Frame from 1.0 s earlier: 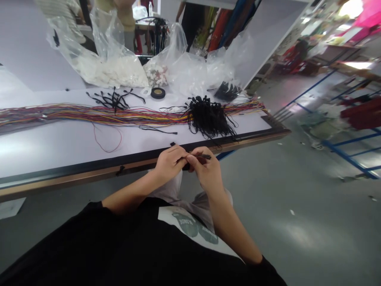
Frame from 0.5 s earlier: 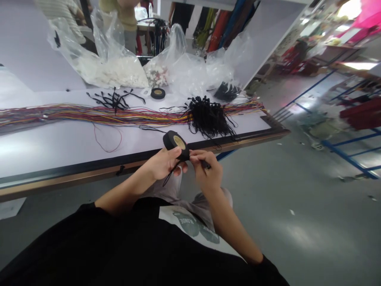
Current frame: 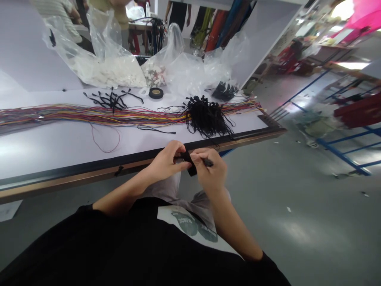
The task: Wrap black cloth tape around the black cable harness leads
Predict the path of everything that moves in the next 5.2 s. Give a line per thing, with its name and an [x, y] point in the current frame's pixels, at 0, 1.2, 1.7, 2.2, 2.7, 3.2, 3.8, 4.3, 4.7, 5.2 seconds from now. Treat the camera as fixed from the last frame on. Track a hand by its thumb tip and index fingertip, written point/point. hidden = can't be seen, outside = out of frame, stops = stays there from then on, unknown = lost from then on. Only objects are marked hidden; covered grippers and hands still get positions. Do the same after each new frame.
black cloth tape roll: [189, 163] [193, 166] [179, 140] [190, 138] [182, 142] [183, 166] [187, 146] [177, 147] [181, 146] [185, 146]
black cable lead with connector: [199, 159] [201, 160] [201, 159] [206, 157] [208, 163] [217, 154] [213, 158] [218, 156] [224, 158] [214, 163]
left hand: [189, 163]/[185, 158] [189, 160]/[185, 158] [189, 151]/[185, 150] [189, 164]/[185, 156] [191, 152]/[190, 149] [184, 188]/[191, 160] [190, 158]/[189, 158] [190, 165]/[189, 155] unknown
right hand: [193, 153]/[195, 160] [191, 154]/[196, 161] [189, 153]/[192, 159] [193, 152]/[198, 158] [194, 155]/[198, 160] [201, 149]/[209, 157] [197, 153]/[199, 156] [199, 151]/[203, 158] [202, 153]/[207, 161] [193, 156]/[196, 159]

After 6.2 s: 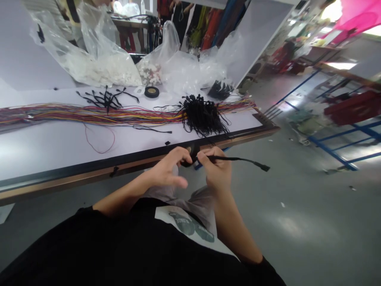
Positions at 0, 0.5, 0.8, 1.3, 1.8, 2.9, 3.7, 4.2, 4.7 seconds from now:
black cloth tape roll: [189, 156] [192, 149] [184, 142] [183, 160] [193, 170] [182, 146] [190, 170] [192, 161] [189, 161]
black cable lead with connector: [229, 159] [224, 158] [221, 166] [225, 152] [220, 155] [221, 163] [224, 155] [192, 146] [187, 136]
left hand: [194, 187]/[190, 163] [187, 157]/[185, 163] [189, 157]/[183, 155] [187, 153]/[185, 154] [190, 161]/[190, 158] [185, 153]/[184, 156] [191, 164]/[187, 163] [184, 156]/[183, 159] [181, 152]/[174, 158]
right hand: [198, 152]/[203, 161] [192, 153]/[194, 156] [194, 152]/[196, 158] [195, 151]/[201, 160] [190, 151]/[197, 159] [190, 155]/[192, 160] [191, 156]/[194, 161] [184, 159]/[184, 158] [182, 156]/[181, 160]

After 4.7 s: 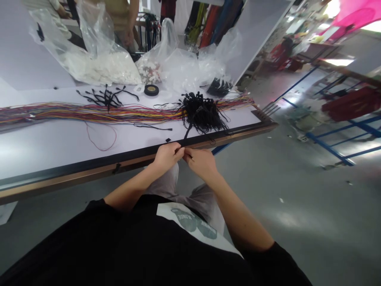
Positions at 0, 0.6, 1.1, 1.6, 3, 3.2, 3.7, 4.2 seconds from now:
black cloth tape roll: [189, 157] [187, 156] hidden hidden [181, 125] [184, 127] [185, 144] [193, 150]
black cable lead with connector: [153, 127] [153, 127] [153, 127] [153, 127] [153, 127] [158, 129] [182, 132] [185, 141]
left hand: [182, 149]/[175, 154] [177, 157]/[176, 157] [173, 160]/[170, 163] [163, 156]/[157, 159] [146, 118]/[142, 118] [157, 128]/[157, 132] [175, 138]/[179, 137] [178, 148]/[181, 144]

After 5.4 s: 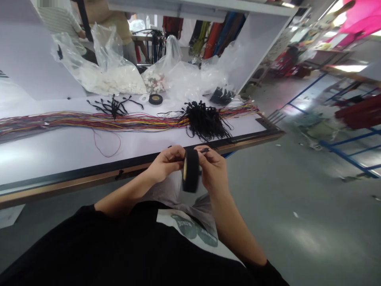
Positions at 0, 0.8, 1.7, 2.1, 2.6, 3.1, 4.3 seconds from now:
black cloth tape roll: [191, 170] [176, 143] [182, 145] [173, 149] [184, 151] [172, 146] [187, 142]
black cable lead with connector: [201, 152] [187, 155] [196, 156] [196, 157] [198, 156] [199, 158] [207, 161]
left hand: [189, 163]/[184, 159] [187, 149]/[183, 149] [186, 158]/[184, 155] [183, 162]/[181, 154] [185, 160]/[184, 162] [183, 157]/[182, 156] [187, 160]/[175, 149]

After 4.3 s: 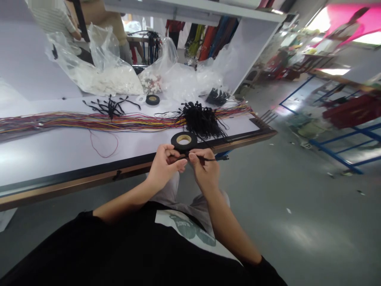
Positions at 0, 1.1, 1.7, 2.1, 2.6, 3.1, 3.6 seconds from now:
black cloth tape roll: [184, 141] [176, 152] [186, 173] [184, 147] [177, 148] [184, 188] [186, 152]
black cable lead with connector: [204, 159] [204, 160] [209, 160] [206, 159] [209, 157] [213, 157] [210, 158]
left hand: [185, 159]/[173, 149] [185, 158]/[187, 153] [191, 173]/[185, 165] [183, 159]/[183, 165] [177, 146]/[185, 155] [187, 170]/[186, 165] [184, 159]/[183, 166]
right hand: [191, 153]/[193, 157] [191, 158]/[198, 165] [195, 156]/[198, 164] [187, 155]/[191, 158] [190, 153]/[193, 159] [191, 154]/[196, 161] [187, 156]/[191, 160]

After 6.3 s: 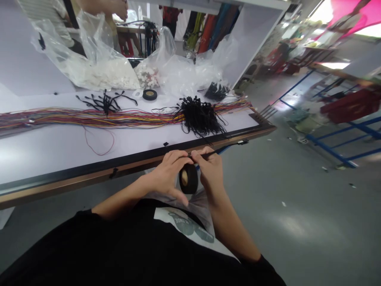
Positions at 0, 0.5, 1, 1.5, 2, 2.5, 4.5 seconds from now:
black cloth tape roll: [188, 179] [188, 162] [189, 157] [186, 155] [181, 158] [204, 138] [197, 151]
black cable lead with connector: [218, 150] [217, 153] [189, 137] [186, 137] [170, 139] [171, 143] hidden
left hand: [191, 194]/[191, 165] [185, 156]/[183, 159] [178, 151]/[178, 156] [176, 151]/[176, 153] [175, 165]/[171, 170] [178, 169]/[174, 174] [178, 105]/[175, 109]
right hand: [192, 151]/[196, 158] [191, 150]/[193, 157] [182, 157]/[180, 150] [180, 154]/[180, 154] [178, 163]/[177, 162] [194, 139]/[189, 137] [194, 144]/[191, 142]

